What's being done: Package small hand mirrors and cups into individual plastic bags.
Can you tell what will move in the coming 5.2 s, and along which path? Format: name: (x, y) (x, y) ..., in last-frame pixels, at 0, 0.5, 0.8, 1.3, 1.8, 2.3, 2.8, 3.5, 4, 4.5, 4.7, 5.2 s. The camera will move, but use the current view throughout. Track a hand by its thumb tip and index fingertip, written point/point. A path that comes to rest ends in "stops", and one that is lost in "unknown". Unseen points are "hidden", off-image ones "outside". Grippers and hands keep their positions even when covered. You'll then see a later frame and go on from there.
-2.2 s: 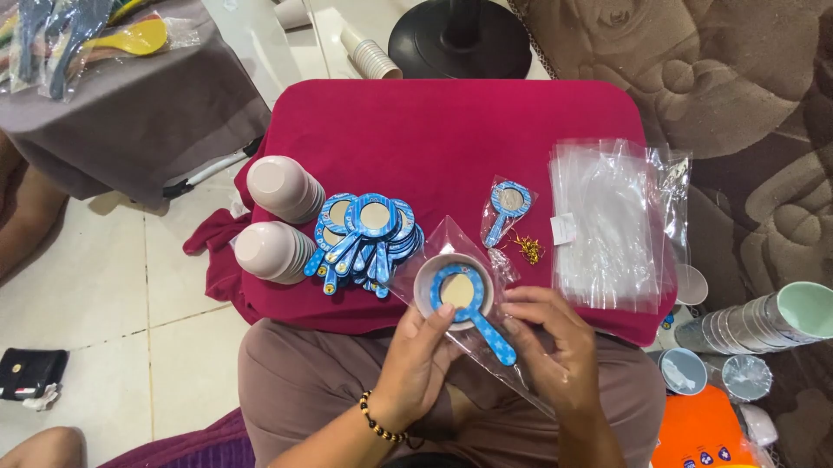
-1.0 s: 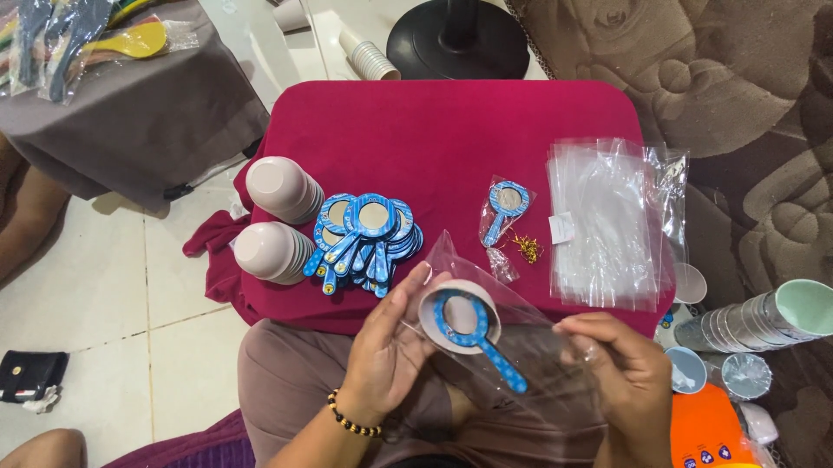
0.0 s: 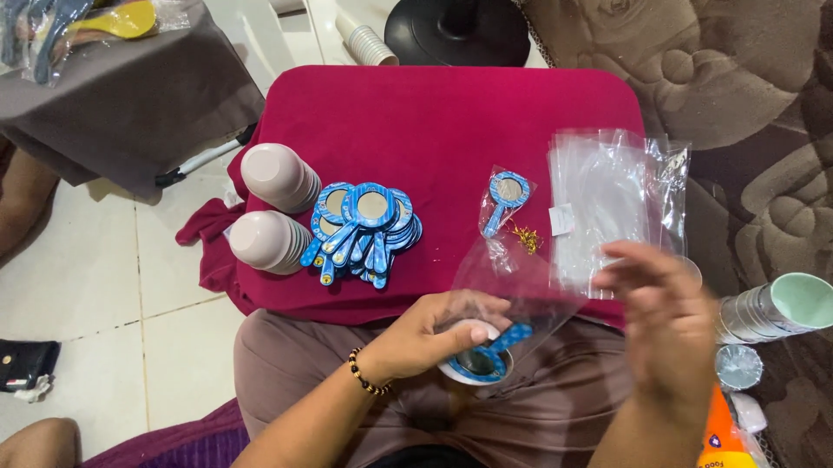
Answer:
clear bag with pink cup and blue mirror: (497, 331) (489, 326) (486, 330) (488, 340) (521, 295) (445, 105) (415, 128) stops
clear plastic bag: (603, 212) (603, 212) (603, 212) (603, 212) (603, 212) (603, 212) (603, 212) (664, 234) (763, 229) (558, 341) (532, 349) (555, 372)
left hand: (488, 335)/(505, 315) (483, 334)/(491, 305) (485, 342)/(492, 308) (497, 351)/(502, 315) (434, 340)/(424, 267) (296, 299)/(271, 258) (317, 292)/(270, 241) (313, 280)/(278, 246) (305, 308)/(282, 281) (471, 355)/(470, 302) (403, 338)/(430, 288) (433, 326)/(446, 306)
right hand: (641, 290)/(624, 252) (542, 314)/(544, 313) (533, 321)/(525, 318) (527, 317)/(518, 320) (605, 265)/(586, 273) (495, 116)/(485, 108) (467, 170)/(492, 147) (625, 289)/(640, 277) (721, 290)/(716, 277) (582, 332)/(568, 330) (571, 328)/(557, 331) (642, 346)/(578, 291)

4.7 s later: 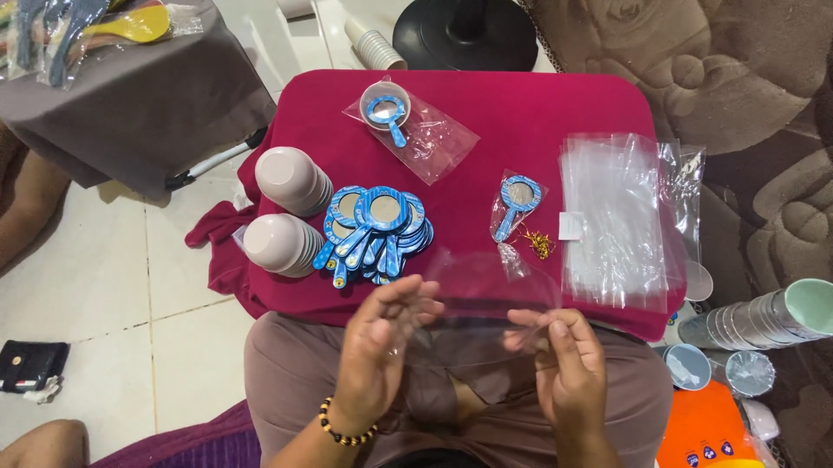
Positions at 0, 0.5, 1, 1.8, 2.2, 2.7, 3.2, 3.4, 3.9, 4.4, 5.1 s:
clear plastic bag: (474, 319) (481, 332) (482, 384) (436, 383) (448, 390) (503, 338) (472, 269) (437, 279) (327, 235) (127, 215) (76, 232)
left hand: (386, 328)/(416, 281) (419, 319)/(432, 300) (444, 345)/(465, 313) (469, 338)/(462, 339) (441, 315)/(436, 322) (502, 408)/(514, 387) (458, 353)/(461, 333) (452, 360)/(447, 364) (406, 351)/(355, 280) (128, 335)/(68, 305) (133, 335)/(104, 301)
right hand: (556, 324)/(543, 327) (619, 339)/(562, 288) (522, 316)/(510, 312) (465, 349)/(469, 348) (471, 354)/(471, 364) (564, 309)/(545, 316) (490, 337)/(483, 355) (474, 342)/(466, 356) (442, 329)/(433, 328) (283, 294)/(277, 267) (268, 258)/(251, 222)

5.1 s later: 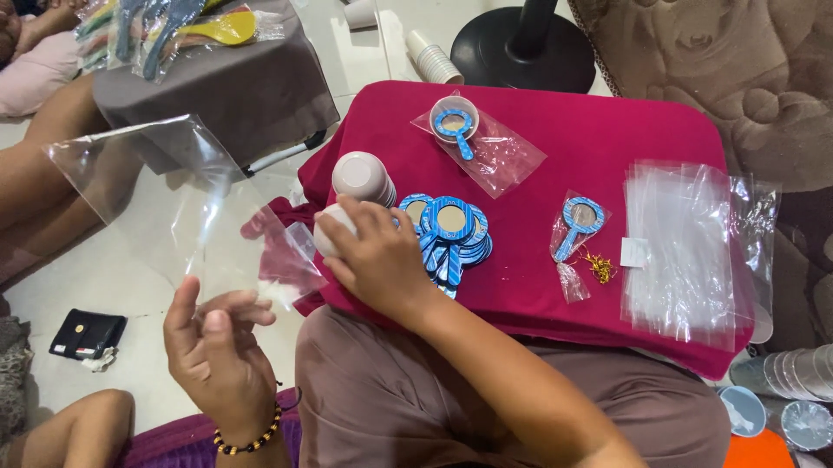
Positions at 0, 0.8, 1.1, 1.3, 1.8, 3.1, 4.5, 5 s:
clear plastic bag: (189, 214) (396, 215) (428, 222) (440, 227) (460, 243) (498, 254) (494, 262) (481, 267)
small pale pink cup: (338, 231) (540, 349) (531, 356) (532, 358) (532, 357) (543, 358) (517, 321) (511, 336)
left hand: (214, 314)/(191, 280) (432, 294)/(425, 282) (467, 308)/(467, 316) (474, 316)/(474, 324) (482, 323)/(483, 325) (510, 352)/(518, 310) (505, 351)/(510, 322) (458, 327)/(463, 247)
right hand: (331, 255)/(322, 219) (607, 349)/(539, 295) (589, 355)/(537, 298) (591, 371)/(550, 300) (583, 373)/(549, 297) (596, 359)/(580, 310) (521, 363)/(550, 326) (511, 382)/(539, 342)

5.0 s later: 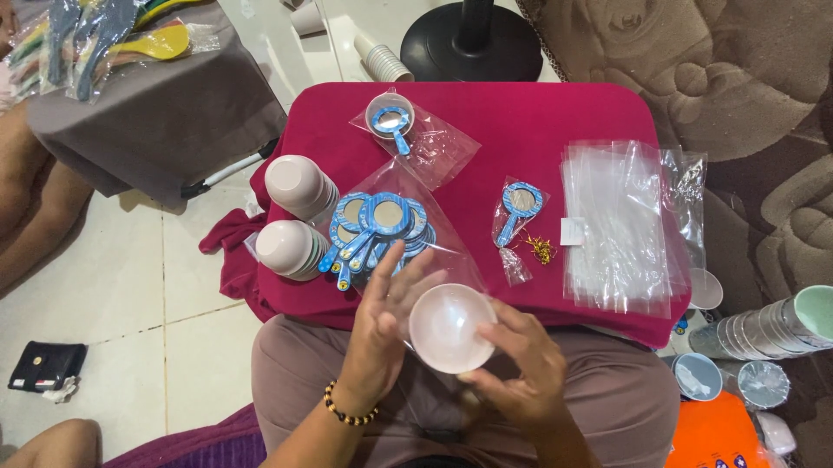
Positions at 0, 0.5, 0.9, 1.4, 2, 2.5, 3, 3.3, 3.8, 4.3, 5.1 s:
clear plastic bag: (419, 263) (403, 271) (403, 274) (405, 272) (433, 285) (428, 298) (426, 297) (434, 297) (425, 298) (435, 299) (449, 335)
small pale pink cup: (453, 328) (432, 321) (429, 335) (434, 327) (461, 311) (439, 314) (432, 302) (438, 297) (421, 293) (428, 279) (404, 293)
left hand: (385, 324)/(402, 244) (421, 310)/(408, 252) (373, 301)/(418, 274) (427, 325)/(429, 273) (461, 341)/(472, 309) (409, 302)/(428, 267) (420, 315)/(446, 293) (433, 324)/(459, 296) (413, 310)/(444, 285) (439, 330)/(462, 285) (363, 289)/(397, 254)
right hand: (460, 373)/(483, 330) (450, 356)/(465, 321) (451, 369)/(466, 337) (453, 359)/(474, 335) (475, 350)/(506, 311) (461, 350)/(486, 315) (451, 335)/(463, 327) (460, 330)/(468, 327) (458, 339)/(454, 327) (469, 338)/(444, 320) (497, 352)/(480, 343)

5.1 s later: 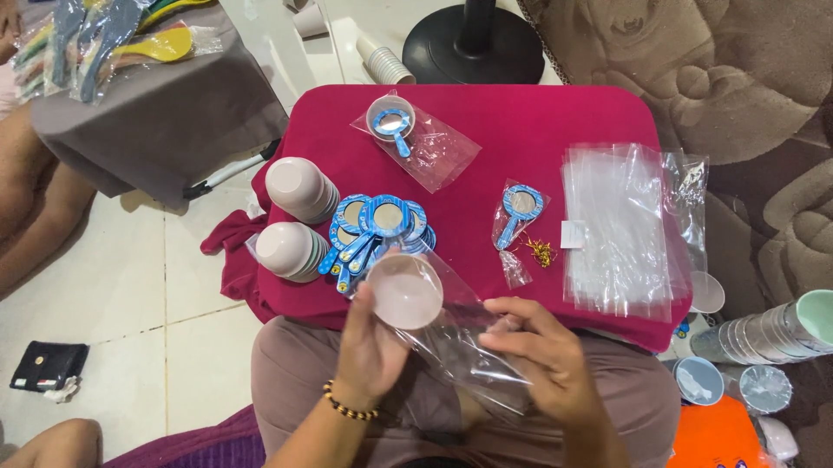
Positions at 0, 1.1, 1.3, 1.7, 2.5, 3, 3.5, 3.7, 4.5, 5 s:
clear plastic bag: (449, 331) (473, 380) (448, 410) (371, 367) (368, 359) (405, 330) (427, 330) (428, 354) (452, 353) (453, 339)
small pale pink cup: (405, 290) (416, 376) (400, 413) (348, 421) (371, 410) (391, 354) (404, 360) (416, 400) (426, 400) (419, 372)
blue hand mirror: (383, 221) (383, 221) (383, 221) (383, 221) (354, 208) (450, 274) (438, 338) (444, 355) (446, 381) (449, 362)
left hand: (364, 286)/(398, 252) (335, 343)/(419, 326) (363, 361)/(437, 350) (343, 392)/(388, 355) (361, 392)/(375, 313) (404, 370)/(380, 290) (420, 373)/(421, 297) (432, 402)/(442, 314) (440, 373)/(452, 317) (442, 367)/(438, 304)
right hand: (497, 349)/(480, 339) (536, 371)/(517, 387) (485, 375)/(468, 409) (409, 263)/(395, 256) (371, 235)/(350, 225) (502, 240)/(513, 224) (470, 295)/(465, 277) (469, 304)/(459, 298) (469, 334)/(462, 317) (483, 344)/(486, 331)

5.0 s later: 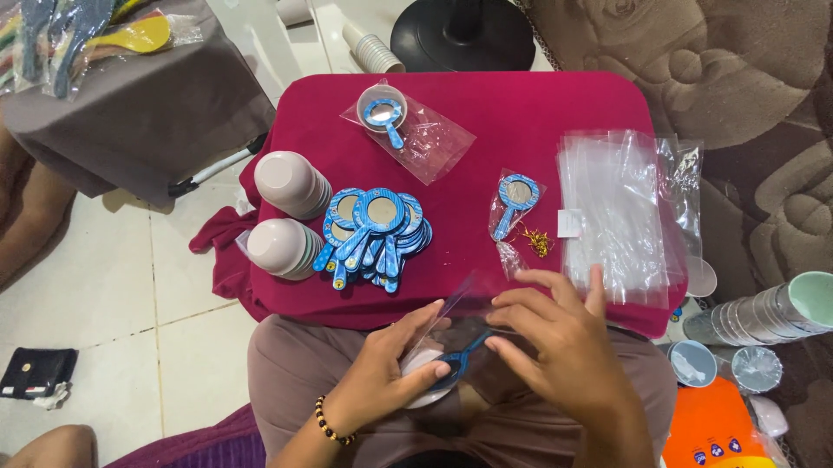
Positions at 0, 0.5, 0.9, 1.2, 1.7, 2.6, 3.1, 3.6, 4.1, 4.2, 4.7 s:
clear plastic bag: (458, 338) (461, 328) (455, 324) (454, 321) (463, 332) (454, 344) (467, 350) (497, 316) (517, 94) (506, 53) (489, 108)
small pale pink cup: (424, 373) (419, 358) (421, 352) (424, 347) (435, 362) (435, 389) (432, 388) (458, 337) (486, 103) (472, 60) (454, 87)
blue hand mirror: (454, 361) (454, 349) (453, 343) (454, 340) (455, 367) (444, 385) (442, 380) (465, 335) (490, 106) (476, 64) (455, 93)
left hand: (448, 368)/(441, 303) (445, 364)/(432, 305) (447, 356)/(432, 306) (451, 354)/(435, 302) (455, 353)/(454, 306) (445, 367)/(462, 319) (453, 370)/(464, 316) (418, 352)/(418, 293) (275, 317)/(273, 287) (268, 318)/(266, 290) (298, 295)/(274, 263)
right hand: (489, 343)/(491, 329) (491, 338)/(497, 321) (487, 334)/(490, 310) (486, 327)/(489, 292) (495, 330)/(489, 328) (475, 349)/(478, 351) (491, 359)/(496, 287) (547, 296)/(545, 247) (553, 99)/(566, 61) (550, 69)/(565, 32) (523, 143)/(557, 115)

